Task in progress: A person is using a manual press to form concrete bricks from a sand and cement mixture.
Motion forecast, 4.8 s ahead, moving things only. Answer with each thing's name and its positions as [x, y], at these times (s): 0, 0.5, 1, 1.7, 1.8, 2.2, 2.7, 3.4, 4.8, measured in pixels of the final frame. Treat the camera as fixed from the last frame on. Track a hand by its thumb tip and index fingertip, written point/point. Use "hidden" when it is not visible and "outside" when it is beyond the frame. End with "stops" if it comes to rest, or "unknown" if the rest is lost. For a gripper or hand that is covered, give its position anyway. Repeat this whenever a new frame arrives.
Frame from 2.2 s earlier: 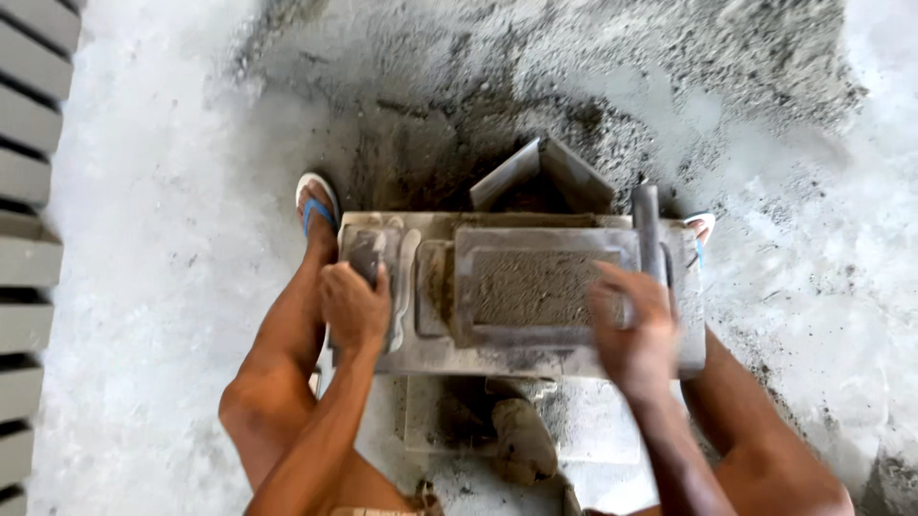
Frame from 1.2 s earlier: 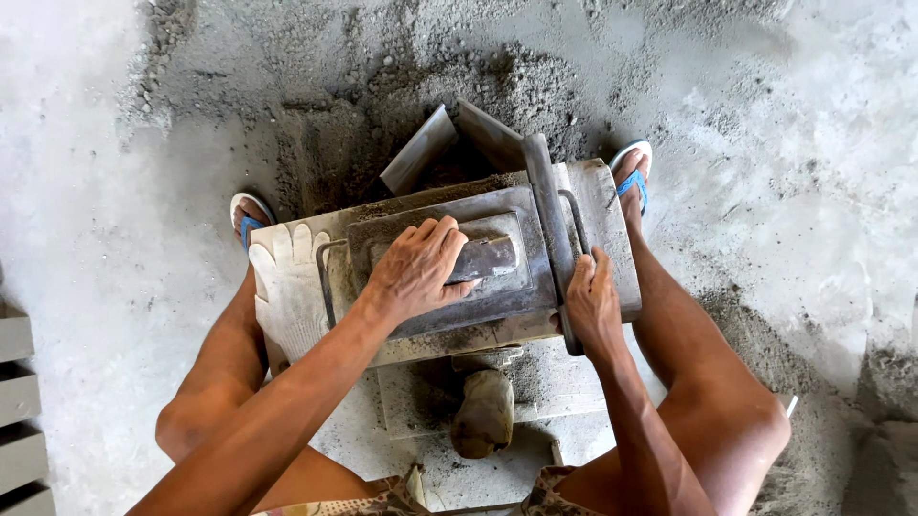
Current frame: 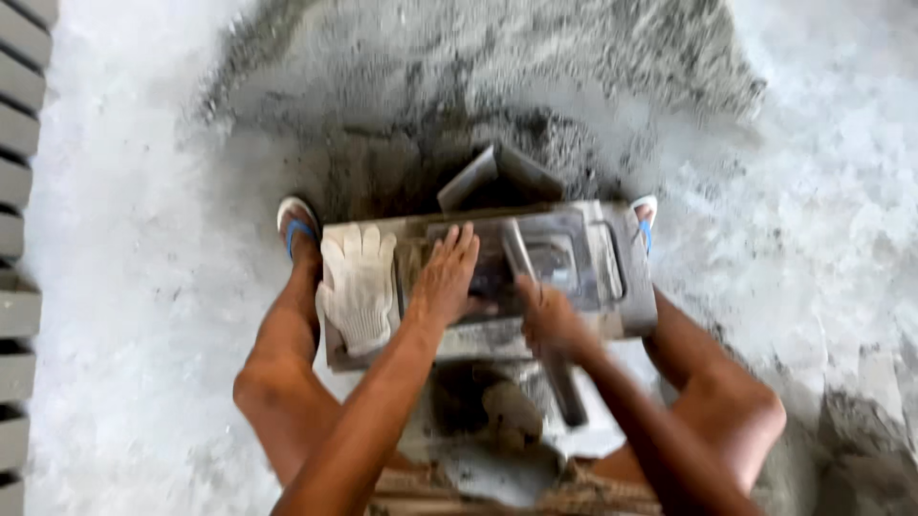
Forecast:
metal brick mold with handles: [505, 269] [505, 269] [505, 269] [507, 287] [510, 291] [505, 287] [489, 244] [530, 450] [521, 406]
dark press lid with block handle: [498, 268] [500, 275] [502, 270] [509, 288] [509, 288] [506, 288] [490, 244] [534, 457] [536, 452]
gray metal pipe: [544, 322] [542, 324] [561, 322] [644, 291] [639, 282] [621, 269] stops
left hand: [487, 316]/[474, 246] [489, 315]/[473, 247] [483, 313]/[473, 247] [407, 248]/[403, 267] [404, 252]/[406, 276] [402, 263]/[401, 283] [394, 217]/[392, 244] [419, 404]/[419, 433] [527, 486]/[532, 436]
right hand: [527, 283]/[535, 288] [518, 286]/[525, 318] [538, 284]/[545, 315] [627, 268]/[642, 287] [621, 271]/[640, 274] [597, 245]/[593, 240] [576, 207]/[574, 206] [634, 391]/[614, 416] [568, 473]/[550, 442]

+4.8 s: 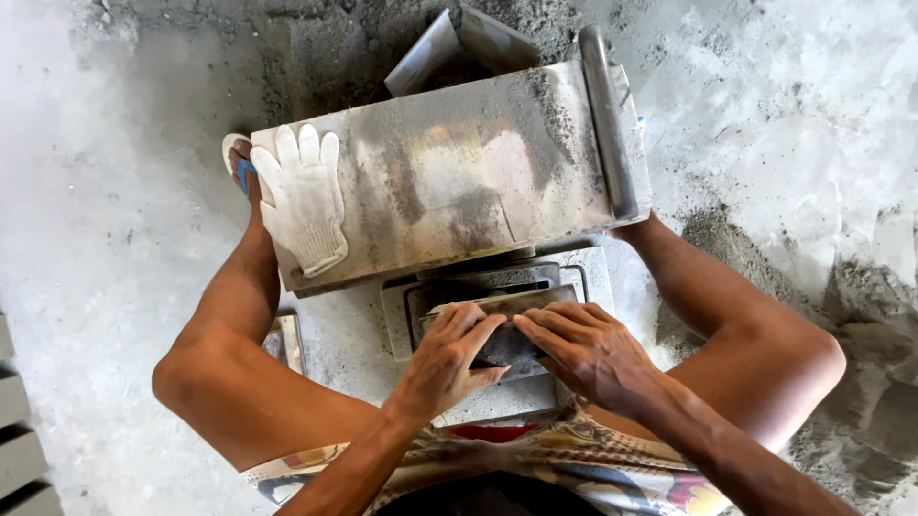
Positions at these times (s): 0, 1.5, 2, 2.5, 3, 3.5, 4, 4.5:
dark press lid with block handle: [506, 337] [309, 203] stops
fresh concrete brick: hidden [502, 324] [478, 264] hidden hidden hidden outside outside
left hand: [501, 372]/[503, 321] [388, 299]/[428, 311] [314, 235]/[377, 250] unknown
right hand: [542, 354]/[521, 325] [586, 283]/[558, 287] [553, 198]/[538, 207] unknown

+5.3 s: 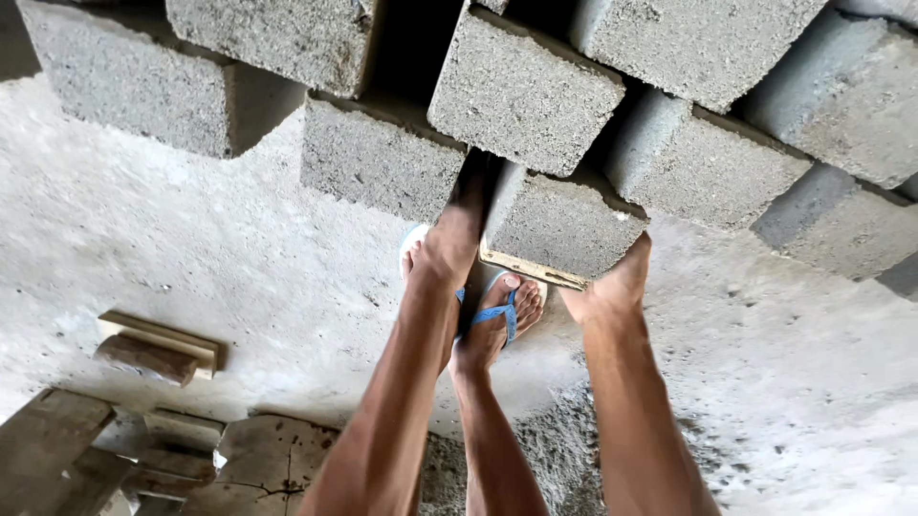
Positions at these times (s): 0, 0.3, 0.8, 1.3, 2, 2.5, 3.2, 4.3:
fresh concrete brick: [564, 222] [568, 220] outside hidden hidden hidden hidden hidden
dark riveted base plate: [534, 269] [540, 269] outside hidden outside outside outside outside
left hand: [466, 183]/[473, 148] [479, 198]/[486, 165] outside unknown
right hand: [602, 240]/[581, 218] [575, 245]/[557, 221] outside unknown

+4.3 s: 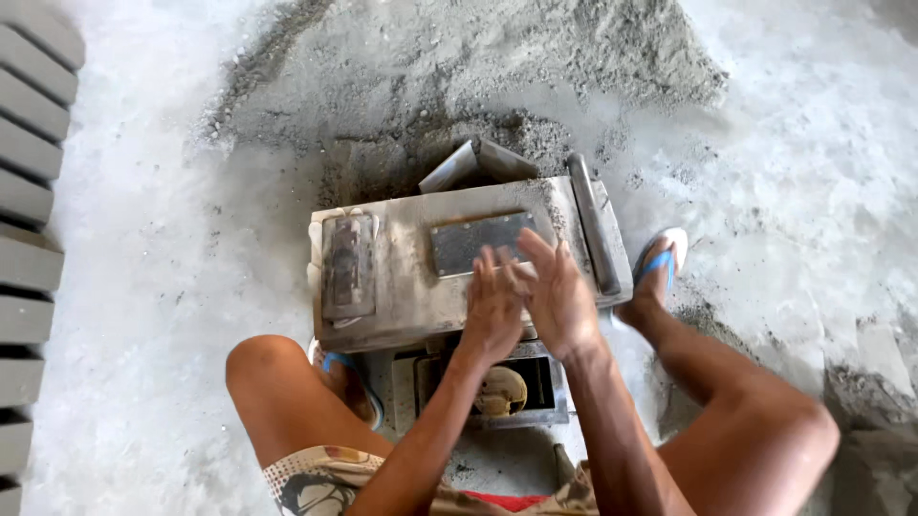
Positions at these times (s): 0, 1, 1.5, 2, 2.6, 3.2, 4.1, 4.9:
metal brick mold with handles: [491, 387] [506, 402] [503, 288] [495, 250] [494, 267] stops
flat gray scraper board: [449, 168] [449, 168] [449, 168] [449, 168] [449, 168] [353, 73] [330, 152] [375, 130]
flat gray scraper board: [508, 161] [508, 161] [508, 161] [508, 161] [508, 161] [480, 81] [457, 93] [434, 104]
left hand: [534, 279]/[525, 239] [427, 386]/[423, 386] [378, 269]/[393, 289] [379, 230]/[391, 251] [412, 153]/[405, 165] [348, 88]/[347, 92] [323, 149]/[326, 162] [373, 144]/[379, 147]
right hand: [552, 250]/[538, 230] [592, 365]/[585, 378] [609, 233]/[594, 249] [587, 207]/[576, 218] [549, 136]/[554, 145] [491, 78]/[488, 73] [465, 84]/[460, 82] [441, 109]/[426, 101]

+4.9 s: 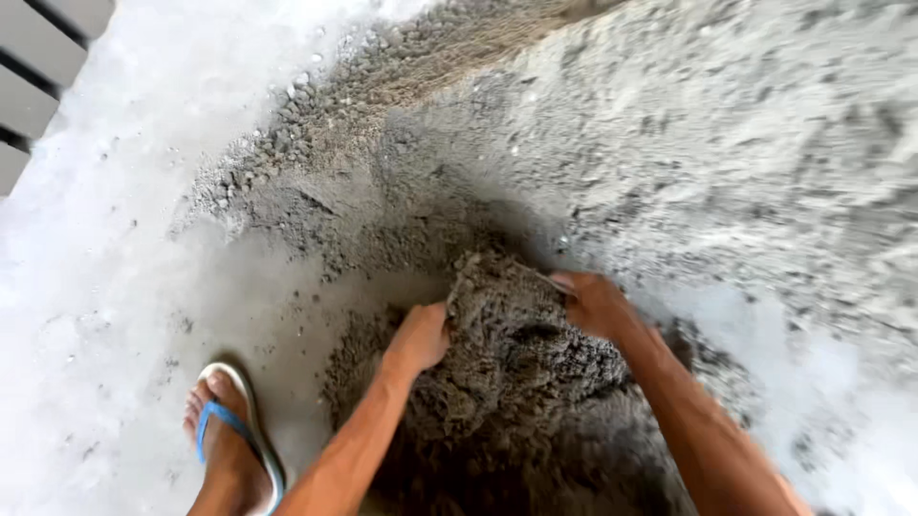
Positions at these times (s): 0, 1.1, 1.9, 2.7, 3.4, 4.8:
flat gray scraper board: [453, 298] [512, 427] outside outside outside outside
flat gray scraper board: [559, 287] [655, 448] outside outside outside outside
left hand: [444, 329]/[451, 326] [506, 445]/[510, 469] outside outside outside outside
right hand: [569, 304]/[548, 275] [665, 464]/[668, 446] outside outside outside outside

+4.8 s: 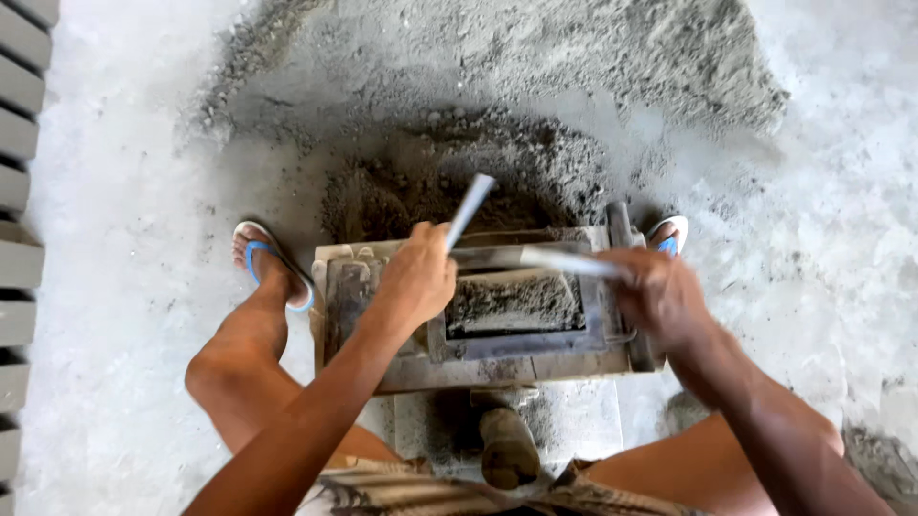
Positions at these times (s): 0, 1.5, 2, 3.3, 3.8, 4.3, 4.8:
flat gray scraper board: [462, 222] [389, 233] [478, 175] [468, 180] stops
flat gray scraper board: [585, 264] [629, 240] [526, 186] [534, 178] stops
light wooden tamper with block handle: hidden hidden hidden [267, 455] [191, 421] [498, 269] [532, 280]
left hand: [458, 269]/[463, 244] [385, 243]/[372, 233] [467, 189]/[452, 184] [281, 432]/[257, 424] [190, 414]/[167, 401] [528, 285]/[510, 241] [563, 305]/[547, 263]
right hand: [595, 282]/[568, 270] [621, 250]/[634, 262] [536, 186]/[530, 155] [217, 446]/[210, 443] [214, 312]/[201, 302] [620, 262]/[640, 256] [621, 260]/[639, 262]

